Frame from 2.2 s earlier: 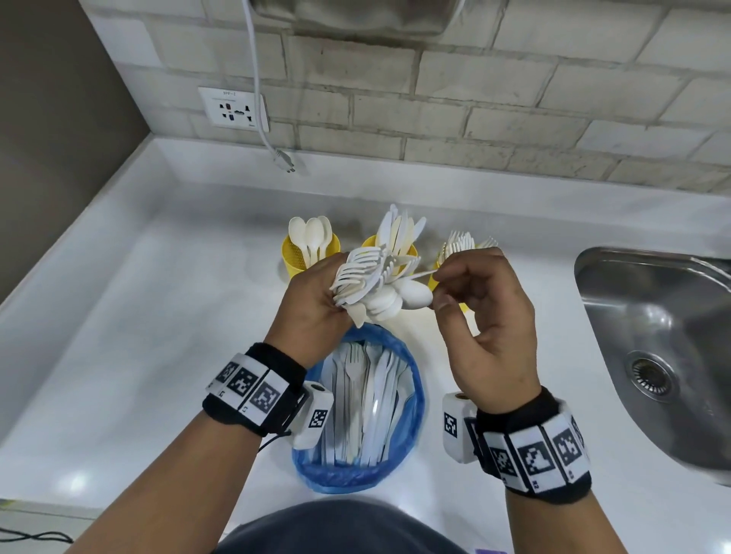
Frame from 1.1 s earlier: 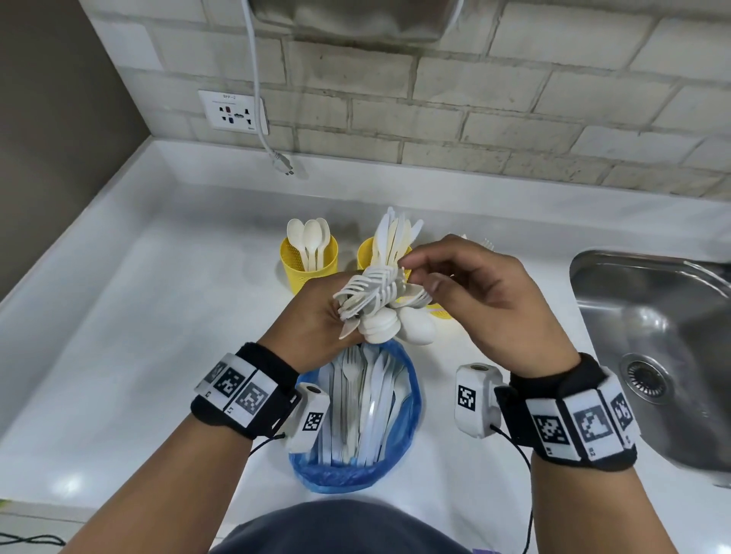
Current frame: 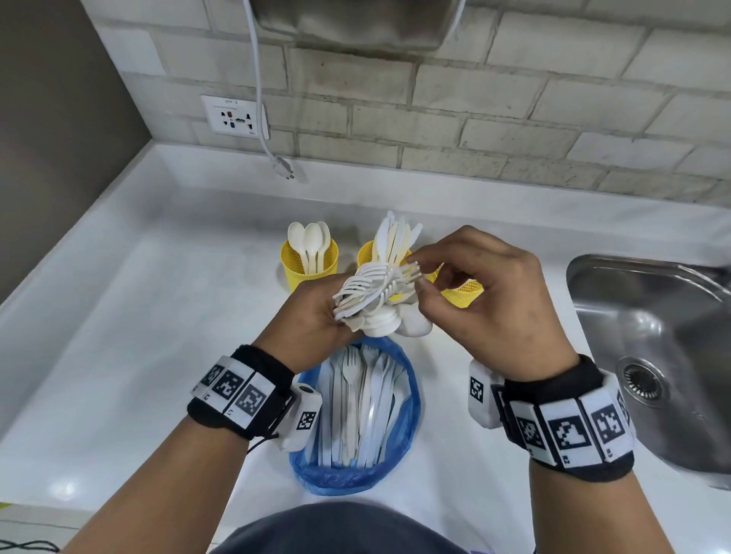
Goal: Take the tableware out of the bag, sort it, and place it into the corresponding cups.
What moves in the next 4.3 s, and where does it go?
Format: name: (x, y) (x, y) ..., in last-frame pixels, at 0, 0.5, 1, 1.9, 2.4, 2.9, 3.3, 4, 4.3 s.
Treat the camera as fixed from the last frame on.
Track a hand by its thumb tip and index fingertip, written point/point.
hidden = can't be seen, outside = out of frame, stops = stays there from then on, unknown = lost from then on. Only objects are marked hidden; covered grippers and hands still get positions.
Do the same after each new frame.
bundle of mixed white plastic cutlery: (378, 299) (376, 296) (376, 295) (371, 299) (365, 289) (366, 279) (379, 284) (390, 298) (375, 290)
bunch of white plastic forks: hidden (416, 257) (533, 225) (459, 283) (496, 253) (465, 264) (455, 264) (468, 258) (479, 252)
left hand: (384, 318)/(388, 288) (383, 317)/(391, 283) (386, 317)/(392, 287) (382, 319)/(390, 288) (381, 311)/(380, 279) (374, 298)/(369, 254) (362, 300)/(370, 264) (393, 320)/(396, 280) (392, 311)/(391, 280)
right hand: (425, 279)/(413, 262) (432, 260)/(418, 250) (573, 195)/(568, 202) (421, 293)/(414, 294) (471, 244)/(466, 242) (432, 254)/(433, 267) (434, 250)/(411, 260) (454, 245)/(426, 263) (494, 239)/(461, 245)

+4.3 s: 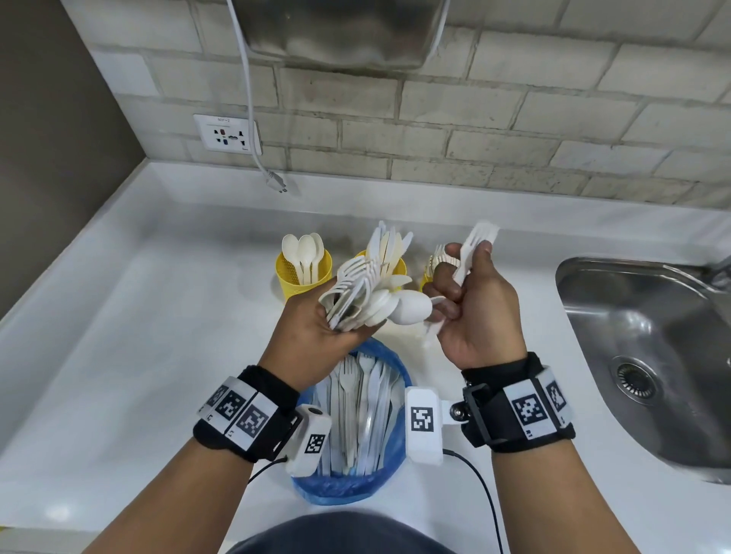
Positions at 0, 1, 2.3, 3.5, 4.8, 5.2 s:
bundle of mixed white plastic cutlery: (368, 297) (366, 287) (365, 285) (375, 296) (363, 279) (366, 278)
bunch of white plastic forks: (467, 258) (421, 246) (422, 259) (441, 249) (472, 263) (471, 260)
left hand: (385, 318)/(382, 287) (374, 308)/(374, 274) (350, 308)/(341, 292) (352, 319)/(350, 291) (383, 301)/(381, 291) (385, 309)/(384, 289)
right hand: (481, 245)/(450, 251) (422, 244)/(397, 273) (414, 263)/(418, 262) (429, 254)/(445, 265) (447, 243)/(426, 246) (438, 243)/(410, 243)

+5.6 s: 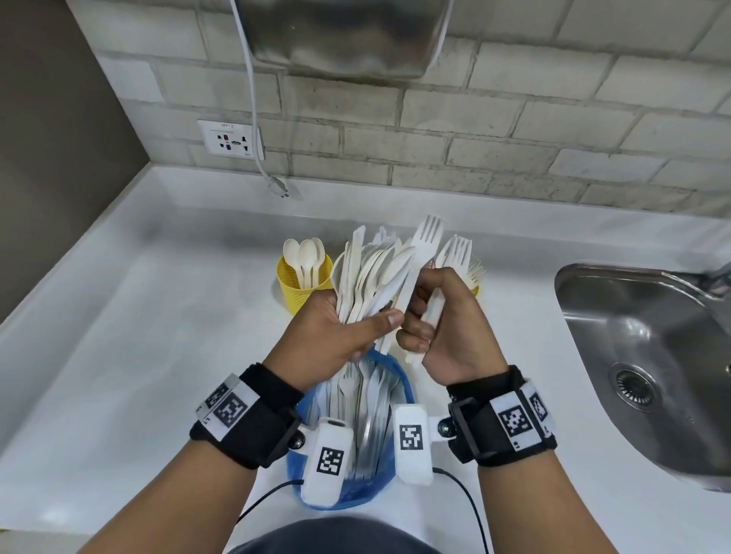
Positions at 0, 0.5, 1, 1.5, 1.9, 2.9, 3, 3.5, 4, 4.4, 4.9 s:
bundle of mixed white plastic cutlery: (368, 286) (372, 288) (377, 300) (384, 324) (375, 314) (370, 297) (369, 292) (368, 284) (378, 292) (385, 286) (373, 307)
bunch of white plastic forks: (448, 272) (447, 261) (499, 245) (477, 269) (514, 249) (496, 244) (497, 244) (486, 251) (493, 255) (581, 235) (422, 261)
left hand: (394, 313)/(389, 316) (396, 318)/(405, 324) (393, 325)/(395, 293) (403, 361)/(414, 319) (402, 347)/(397, 331) (388, 317)/(390, 317) (386, 313)/(379, 332) (394, 308)/(406, 313) (403, 321)/(397, 346) (381, 298)/(378, 299) (359, 322)/(363, 311)
right hand: (414, 274)/(424, 295) (418, 259)/(408, 287) (448, 247)/(449, 263) (412, 295)/(407, 283) (446, 249)/(447, 241) (433, 244)/(438, 267) (430, 243)/(435, 267) (421, 252)/(409, 248) (461, 235)/(435, 260) (525, 212)/(532, 262) (395, 296)/(414, 303)

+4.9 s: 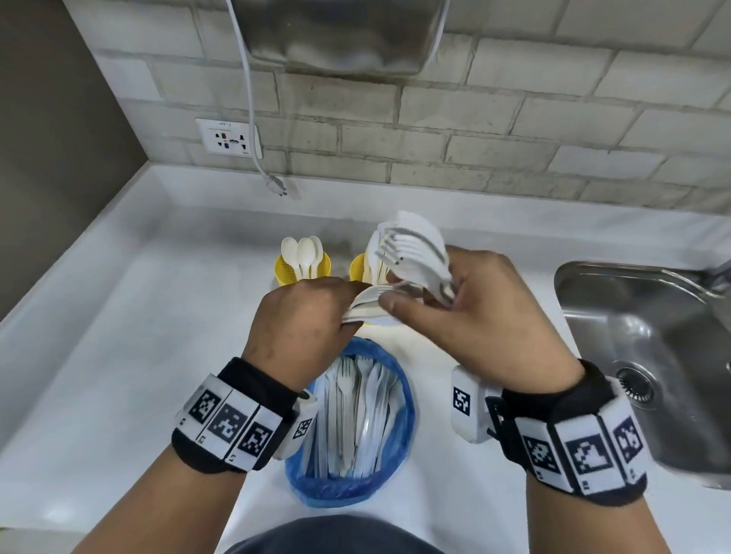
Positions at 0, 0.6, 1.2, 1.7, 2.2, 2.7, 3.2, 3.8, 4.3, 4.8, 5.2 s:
bundle of mixed white plastic cutlery: (370, 305) (375, 295) (394, 318) (369, 289) (358, 289) (336, 290) (328, 292) (309, 286) (331, 288) (337, 291) (343, 285)
bunch of white plastic forks: (418, 258) (439, 249) (504, 229) (531, 253) (510, 244) (480, 248) (440, 286) (548, 264) (481, 261) hidden hidden
left hand: (356, 320)/(360, 309) (364, 310)/(364, 287) (399, 341)/(401, 337) (396, 318)/(407, 330) (385, 308)/(404, 318) (365, 282)/(378, 303) (353, 282)/(367, 300) (335, 278)/(347, 291) (357, 289)/(373, 303) (362, 290)/(383, 298) (364, 299)/(382, 290)
right hand: (391, 294)/(409, 301) (442, 262)/(439, 253) (440, 243)/(463, 262) (503, 230)/(493, 235) (469, 222)/(469, 248) (417, 214)/(405, 266) (376, 272)/(385, 290) (504, 248)/(485, 265) (453, 263)/(464, 275) (463, 251)/(476, 233) (452, 243)/(448, 218)

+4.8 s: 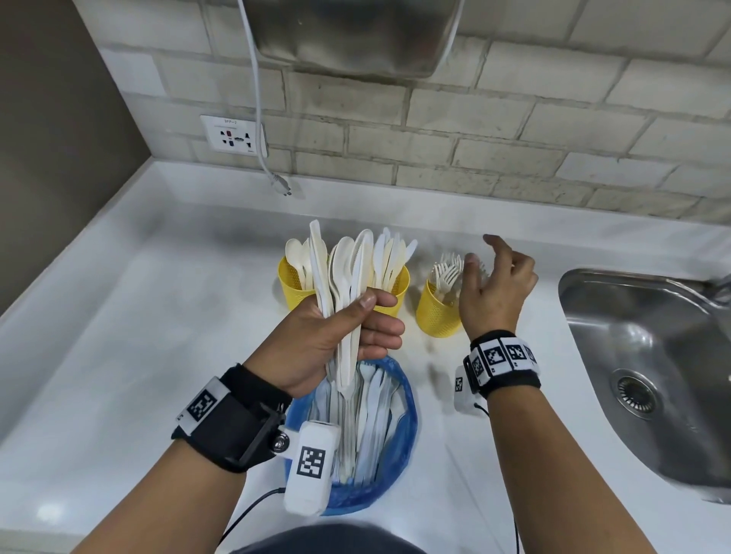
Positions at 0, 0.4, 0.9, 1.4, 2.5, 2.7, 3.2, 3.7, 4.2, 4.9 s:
bunch of white plastic knives: hidden hidden hidden (369, 312) (373, 323) (379, 317) (379, 316) (409, 310) (375, 310) (385, 294)
right hand: (470, 257)/(483, 239) (461, 251)/(458, 225) (374, 288)/(391, 286) (377, 287)/(389, 282) (391, 278)/(391, 282) (399, 268)/(399, 274) (402, 265)/(408, 272) (412, 258)/(410, 257) (388, 273)/(406, 247) (391, 269)/(379, 289)

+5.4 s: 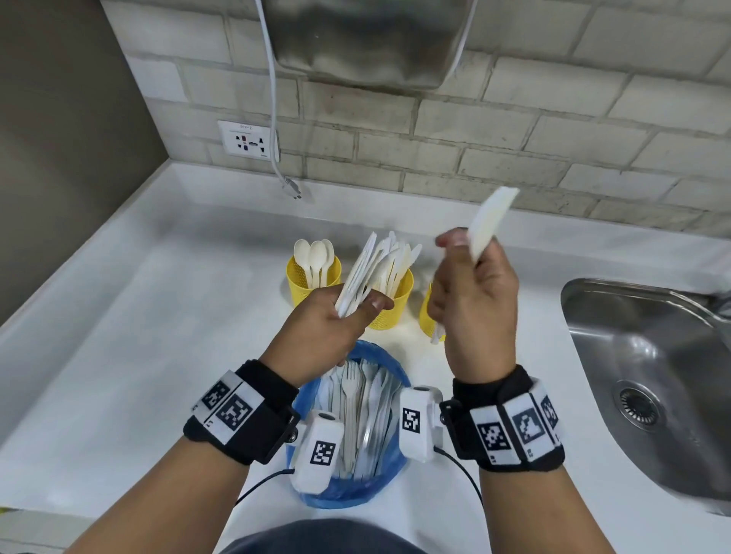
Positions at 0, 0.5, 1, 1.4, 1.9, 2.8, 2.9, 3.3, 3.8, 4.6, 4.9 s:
bundle of mixed white plastic cutlery: (360, 282) (370, 280) (381, 284) (385, 283) (377, 280) (379, 279) (379, 279) (380, 281) (382, 282) (378, 276) (376, 274)
bunch of white plastic knives: (480, 238) (456, 242) (466, 240) (510, 262) (457, 249) (473, 245) (474, 245) (485, 243) (507, 249) (448, 265) (478, 255)
left hand: (380, 292)/(394, 307) (383, 296)/(381, 308) (385, 302)/(378, 300) (388, 304)/(378, 301) (377, 299)/(367, 286) (376, 301)/(360, 288) (374, 302)/(358, 291) (374, 302)/(359, 297) (371, 303)/(360, 294) (373, 296)/(363, 284) (367, 292)/(355, 285)
right hand: (454, 235)/(443, 251) (419, 248)/(408, 253) (443, 245)/(417, 253) (526, 240)/(502, 247) (411, 260)/(409, 267) (432, 250)/(429, 280) (434, 250)/(432, 279) (446, 247)/(434, 269) (463, 245)/(441, 267) (394, 268)/(404, 280) (425, 255)/(423, 270)

